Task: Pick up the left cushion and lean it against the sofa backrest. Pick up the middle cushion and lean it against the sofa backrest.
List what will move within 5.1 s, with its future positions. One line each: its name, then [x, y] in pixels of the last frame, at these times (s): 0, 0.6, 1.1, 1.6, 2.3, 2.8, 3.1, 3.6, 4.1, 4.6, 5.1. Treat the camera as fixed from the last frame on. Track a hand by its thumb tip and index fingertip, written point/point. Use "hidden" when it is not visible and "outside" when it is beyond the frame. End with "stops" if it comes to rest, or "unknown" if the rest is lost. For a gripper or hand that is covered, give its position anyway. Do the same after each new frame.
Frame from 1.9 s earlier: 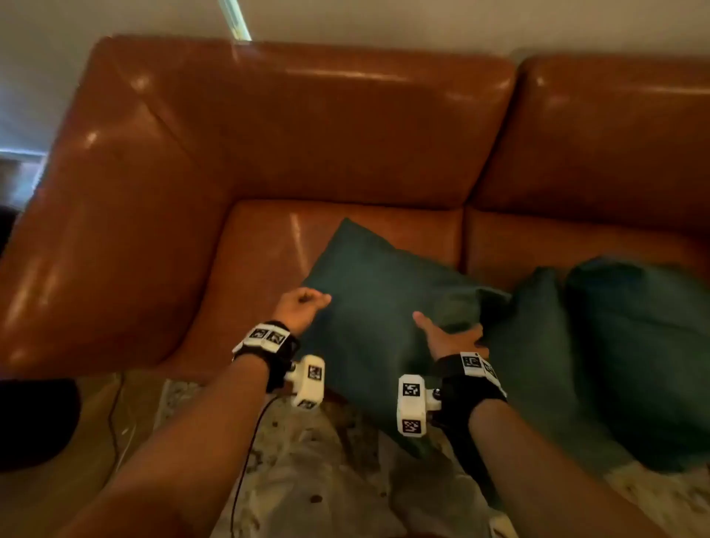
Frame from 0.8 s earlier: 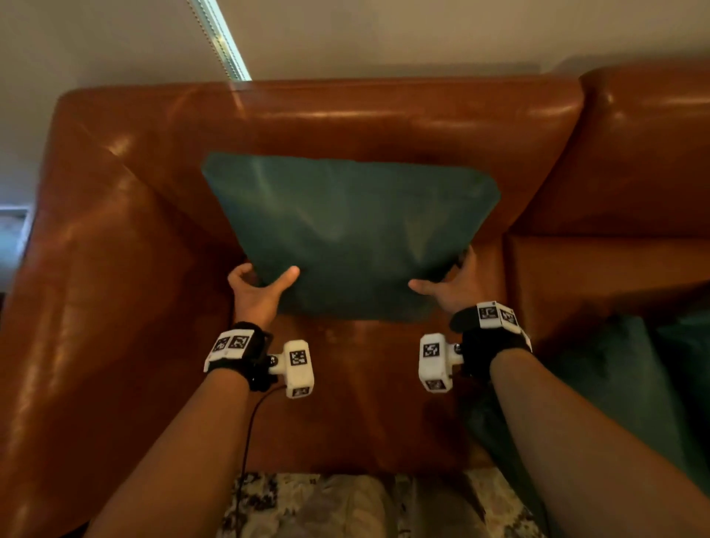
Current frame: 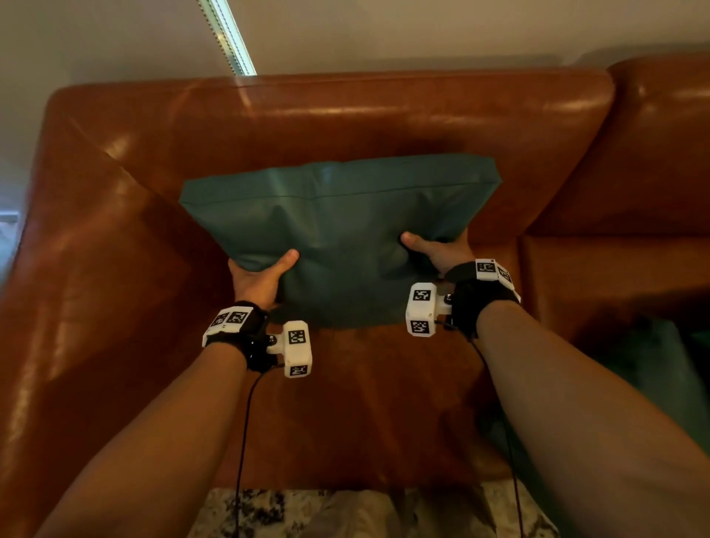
dark green cushion: [649, 377] [649, 377] [649, 377] [641, 442] [583, 403] [551, 385] [581, 336] [604, 240] [610, 233] [605, 236] [616, 236]
left hand: [297, 249]/[248, 245] [298, 260]/[251, 249] [432, 366]/[421, 359] [686, 432]/[586, 371] [551, 363]/[521, 354] [525, 359]/[459, 347] [570, 345]/[495, 314] [589, 280]/[491, 247] [578, 278]/[509, 242] [559, 273]/[488, 242] [648, 354]/[618, 346]
right hand: [397, 230]/[439, 216] [414, 256]/[463, 233] [579, 376]/[577, 369] outside [682, 382]/[696, 362] [636, 383]/[623, 368] [659, 351]/[677, 322] [696, 271]/outside [682, 272]/[697, 238] [682, 268]/[690, 235] outside

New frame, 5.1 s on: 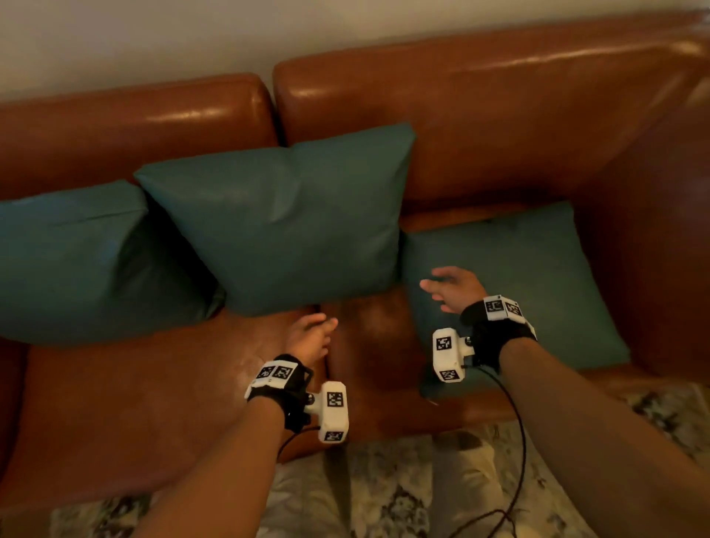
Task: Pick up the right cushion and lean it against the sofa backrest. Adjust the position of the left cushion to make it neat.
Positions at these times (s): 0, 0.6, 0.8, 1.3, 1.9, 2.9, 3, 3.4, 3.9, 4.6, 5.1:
dark green cushion: [89, 266] [89, 266] [89, 266] [89, 266] [89, 266] [89, 266] [89, 266] [89, 266] [89, 266] [94, 257] [101, 243]
dark green cushion: [519, 288] [499, 297] [496, 297] [498, 206] [490, 206] [492, 200] stops
left hand: [335, 322]/[327, 317] [478, 284]/[434, 277] [479, 283]/[436, 276] [486, 243]/[431, 213] [494, 232]/[440, 205] [448, 276]/[426, 270] [430, 306]/[413, 300] [250, 481]/[241, 473] outside [2, 342]/outside outside
right hand: [420, 284]/[429, 275] [572, 260]/[593, 251] [562, 266]/[562, 255] [588, 225]/[611, 184] [585, 215]/[606, 180] [545, 264]/[550, 262] [525, 293]/[524, 290] [391, 369]/[394, 359] [161, 405]/[177, 385] [129, 314]/[188, 257] [128, 282]/[166, 257]

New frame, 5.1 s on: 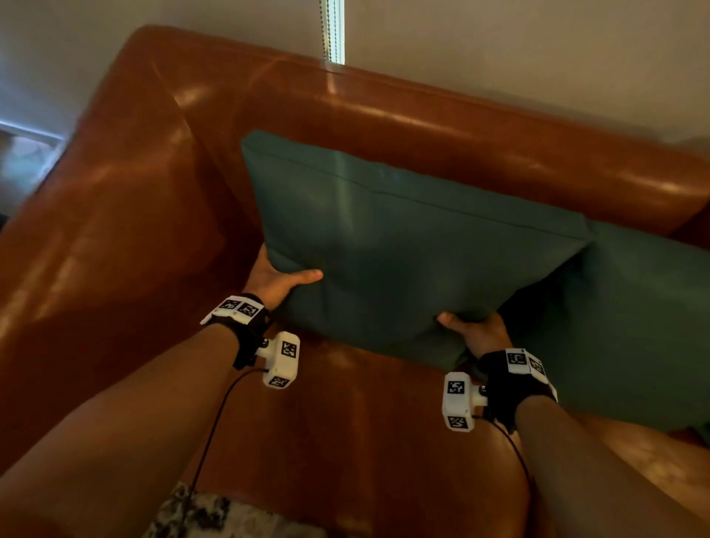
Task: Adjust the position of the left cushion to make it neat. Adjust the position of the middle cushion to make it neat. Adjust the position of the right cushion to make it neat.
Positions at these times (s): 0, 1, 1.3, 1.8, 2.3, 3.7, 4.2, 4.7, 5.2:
dark green cushion: [399, 250] [349, 253] [352, 250] [340, 252] [306, 256] stops
dark green cushion: [621, 327] [621, 327] [621, 327] [621, 327] [621, 327] [641, 324] [638, 329] [627, 326] [627, 326]
left hand: [325, 276]/[291, 240] [268, 279]/[247, 240] [273, 278]/[243, 237] [268, 286]/[235, 259] [374, 339]/[369, 351] [609, 350]/[536, 302] [620, 347]/[537, 297] [661, 389]/[613, 373] outside
right hand: [440, 314]/[465, 296] [390, 321]/[422, 295] [387, 320]/[420, 292] [388, 338]/[435, 295] [562, 392]/[569, 380] outside outside outside outside

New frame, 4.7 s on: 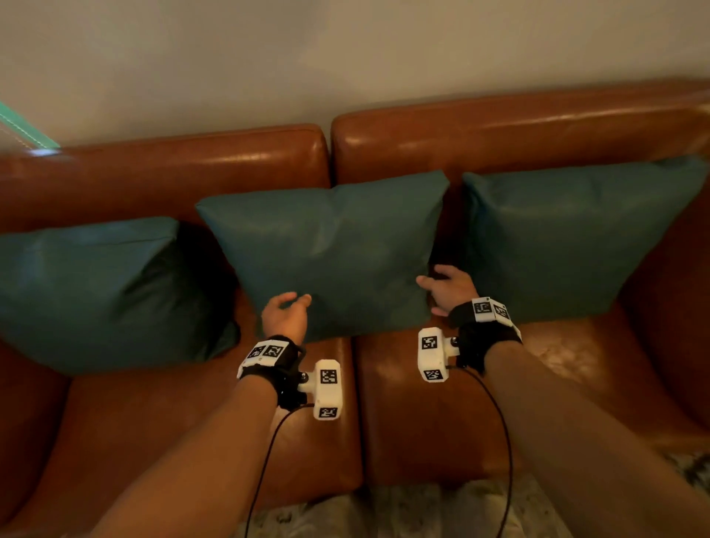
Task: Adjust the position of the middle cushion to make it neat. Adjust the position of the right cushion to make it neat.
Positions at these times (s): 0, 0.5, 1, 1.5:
dark green cushion: [566, 238] [566, 238] [538, 243] [561, 238]
left hand: [311, 292]/[298, 294] [501, 267]/[466, 258] [533, 255]/[483, 240] [566, 249]/[520, 231]
right hand: [417, 279]/[432, 268] [602, 259]/[614, 258] [626, 245]/[638, 218] [648, 243]/[659, 218]

